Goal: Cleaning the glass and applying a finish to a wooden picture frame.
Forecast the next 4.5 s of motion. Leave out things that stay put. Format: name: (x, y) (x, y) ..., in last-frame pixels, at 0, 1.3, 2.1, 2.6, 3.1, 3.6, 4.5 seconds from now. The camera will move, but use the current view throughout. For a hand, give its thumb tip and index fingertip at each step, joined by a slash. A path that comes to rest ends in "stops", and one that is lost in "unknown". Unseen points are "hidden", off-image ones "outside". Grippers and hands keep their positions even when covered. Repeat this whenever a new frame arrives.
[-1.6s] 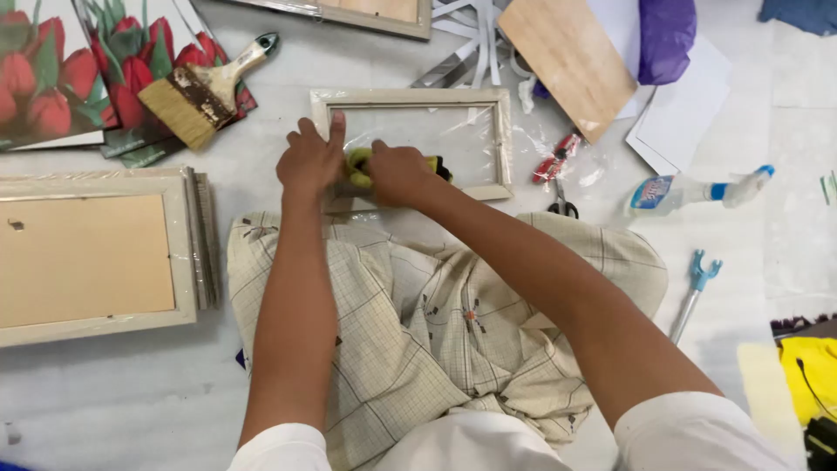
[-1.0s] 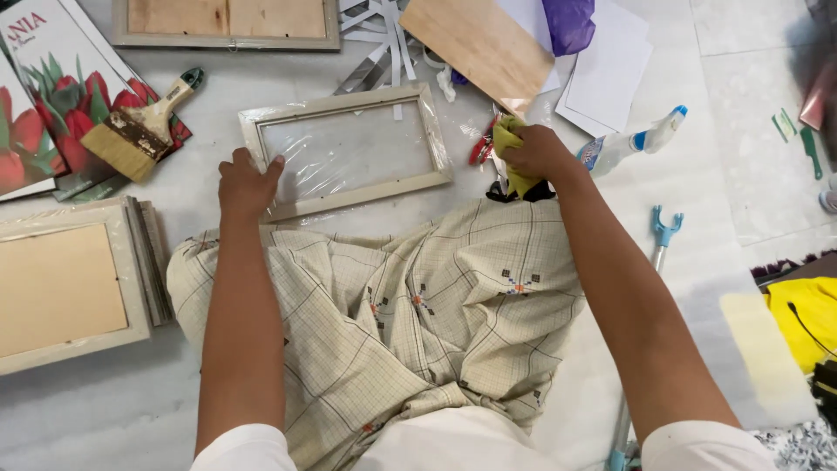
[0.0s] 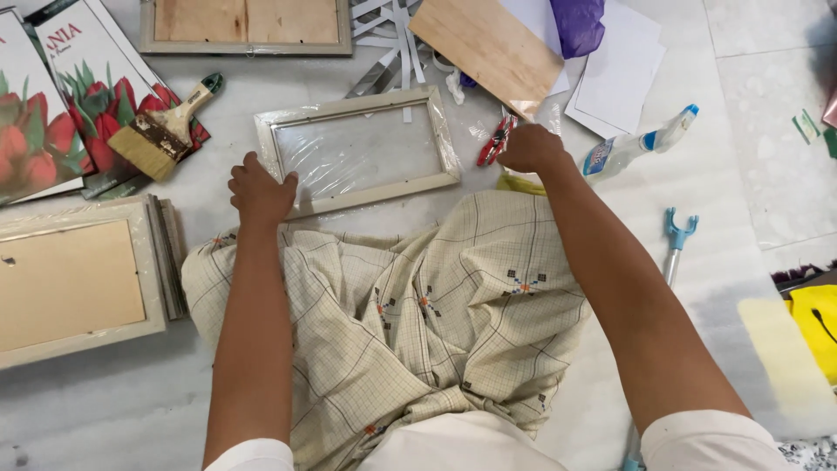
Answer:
white tissue: (454, 84) (416, 134) (384, 185) (385, 183) (379, 182) (384, 194) (384, 191)
left hand: (293, 176)/(253, 157) (337, 167)/(326, 144) (372, 194)/(372, 194) (367, 187)/(372, 178) (389, 199)/(374, 174) (377, 197)/(375, 188) (378, 193)/(377, 181)
right hand: (506, 160)/(516, 153) (426, 146)/(427, 136) (392, 206)/(397, 194) (380, 197)/(386, 194) (392, 185)/(390, 183) (393, 187)/(393, 185) (394, 184)/(388, 179)

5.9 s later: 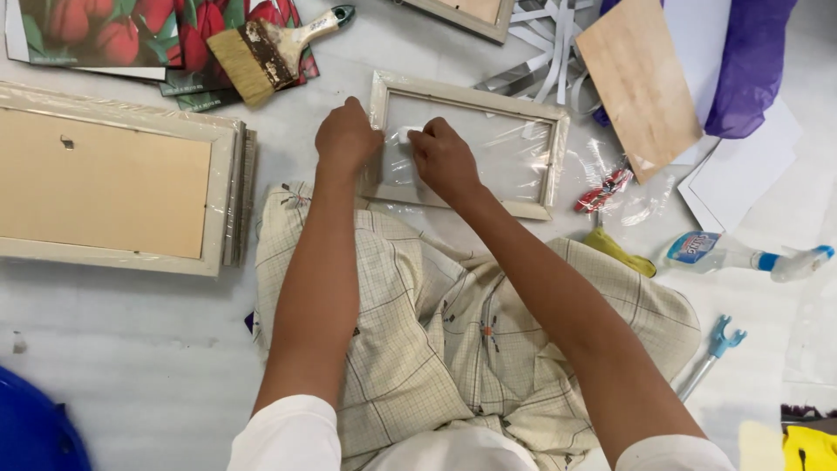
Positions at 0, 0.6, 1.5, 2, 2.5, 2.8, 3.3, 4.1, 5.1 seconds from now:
white tissue: (409, 136) (394, 112) (393, 123) (394, 144) (395, 118) (395, 111) (403, 162) (407, 178) (427, 161)
left hand: (376, 136)/(355, 115) (374, 129)/(361, 115) (374, 126)/(366, 113) stops
right hand: (417, 145)/(411, 137) (403, 118)/(393, 105) (397, 126)/(392, 121) (395, 160)/(391, 154) (400, 122)/(396, 120) (399, 109)/(397, 110) (406, 164)/(401, 160) (412, 180)/(410, 180) (434, 159)/(431, 160)

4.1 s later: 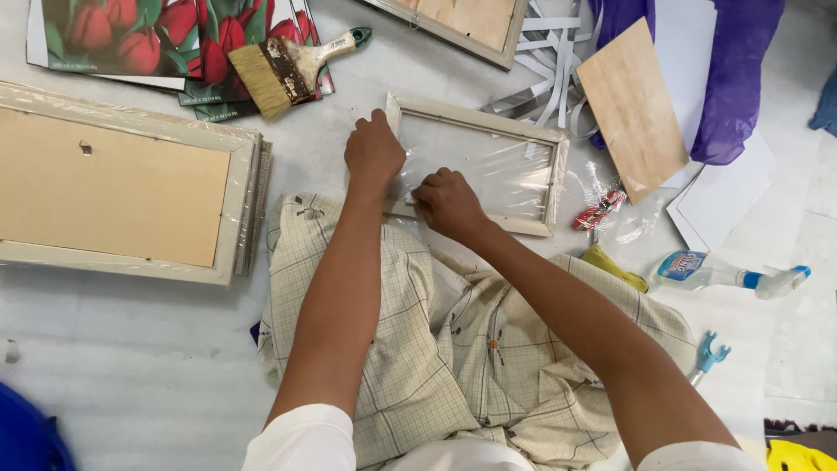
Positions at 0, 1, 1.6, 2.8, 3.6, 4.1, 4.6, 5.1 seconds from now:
white tissue: (413, 198) (433, 183) (440, 182) (458, 169) (460, 198) (469, 167) (481, 183) (466, 188)
left hand: (387, 146)/(381, 129) (388, 145)/(379, 129) (389, 142)/(378, 126) (388, 141)/(379, 128) (388, 140)/(378, 126) (386, 142)/(374, 126) (458, 179)/(475, 167) (454, 188)/(457, 186)
right hand: (418, 200)/(416, 199) (440, 180)/(436, 181) (443, 183)/(440, 182) (463, 166)/(462, 166) (465, 198)/(463, 199) (477, 169)/(473, 167) (548, 211)/(545, 190) (548, 187)/(545, 171)

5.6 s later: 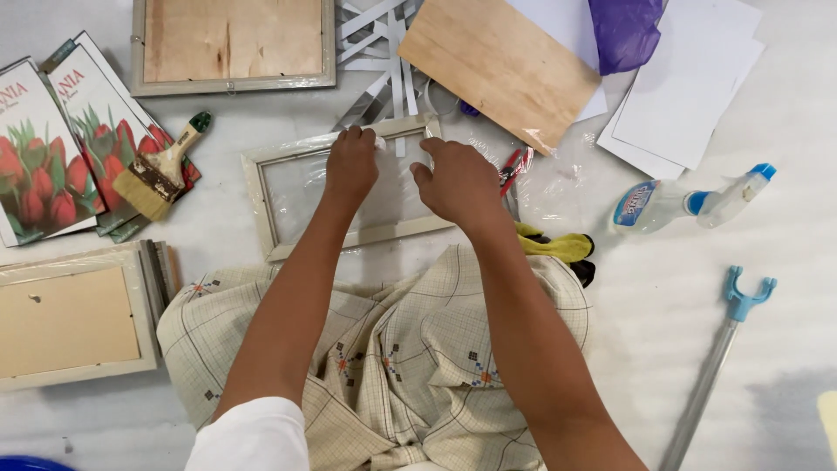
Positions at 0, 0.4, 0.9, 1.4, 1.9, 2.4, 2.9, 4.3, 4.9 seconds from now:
white tissue: (377, 141) (379, 177) (381, 164) (404, 188) (397, 129) (409, 125) (405, 143) (410, 155) (412, 178)
left hand: (371, 146)/(369, 145) (375, 183)/(371, 184) (378, 170)/(376, 173) (393, 200)/(399, 197) (388, 137)/(394, 129) (404, 132)/(408, 125) (401, 154)/(410, 148) (401, 161)/(403, 160) (398, 185)/(403, 181)
right hand: (425, 170)/(428, 148) (443, 166)/(443, 147) (462, 150)/(457, 136) (440, 114)/(451, 103) (443, 111)/(454, 103) (440, 107)/(450, 103) (439, 113)/(448, 104) (438, 122)/(442, 114) (428, 139)/(440, 124)

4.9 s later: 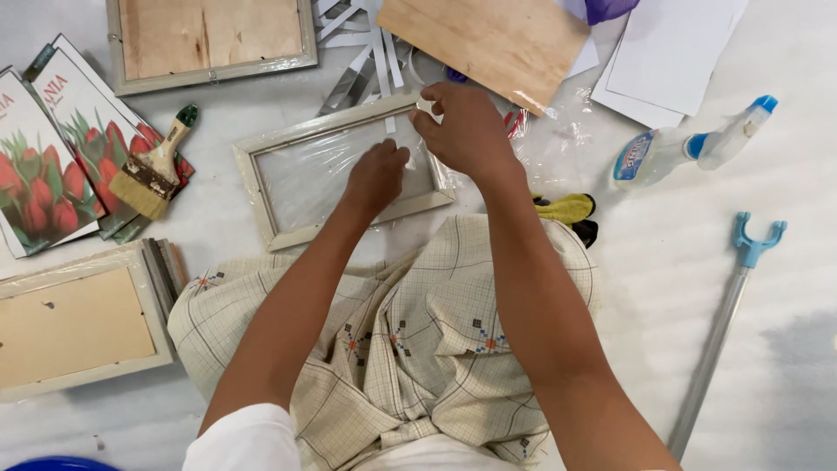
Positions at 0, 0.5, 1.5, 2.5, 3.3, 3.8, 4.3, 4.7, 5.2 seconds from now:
white tissue: (409, 160) (398, 138) (390, 113) (386, 181) (384, 140) (379, 187) (361, 149) (361, 213) (334, 131)
left hand: (396, 168)/(400, 163) (389, 152)/(392, 153) (380, 127)/(383, 128) (272, 203)/(232, 189) (272, 204)/(263, 197) (288, 201)/(276, 190) (295, 204)/(276, 185) stops
right hand: (416, 117)/(428, 99) (420, 114)/(429, 96) (412, 121)/(416, 99) (400, 191)/(392, 166) (384, 137)/(386, 132) (383, 185)/(381, 180) (364, 151)/(362, 145) (367, 214)/(363, 209) (338, 132)/(337, 127)

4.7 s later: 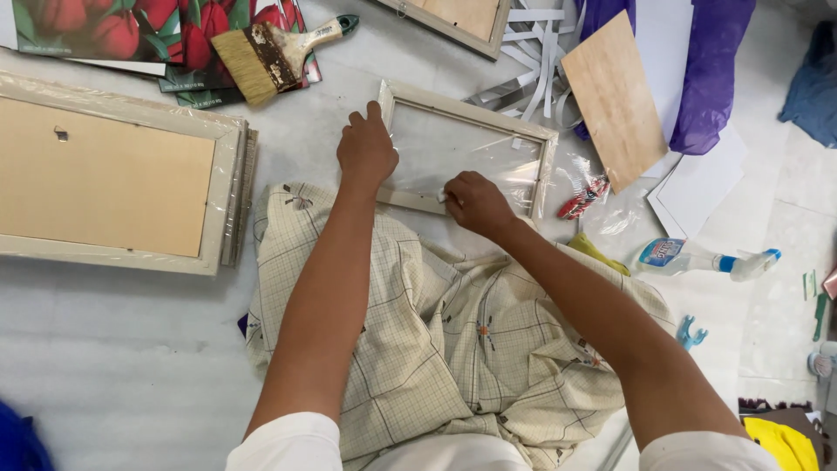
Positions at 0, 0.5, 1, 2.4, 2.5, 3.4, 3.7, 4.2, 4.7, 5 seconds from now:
white tissue: (443, 195) (453, 118) (425, 185) (402, 106) (401, 110) (395, 107) (399, 145) (401, 131) (405, 157) (400, 189)
right hand: (450, 199)/(449, 193) (457, 121)/(458, 117) (433, 188)/(430, 181) (409, 105)/(410, 104) (409, 111)/(409, 111) (402, 104)/(404, 101) (401, 151)/(401, 145) (406, 132)/(408, 127) (411, 163)/(409, 160) (405, 192)/(403, 188)

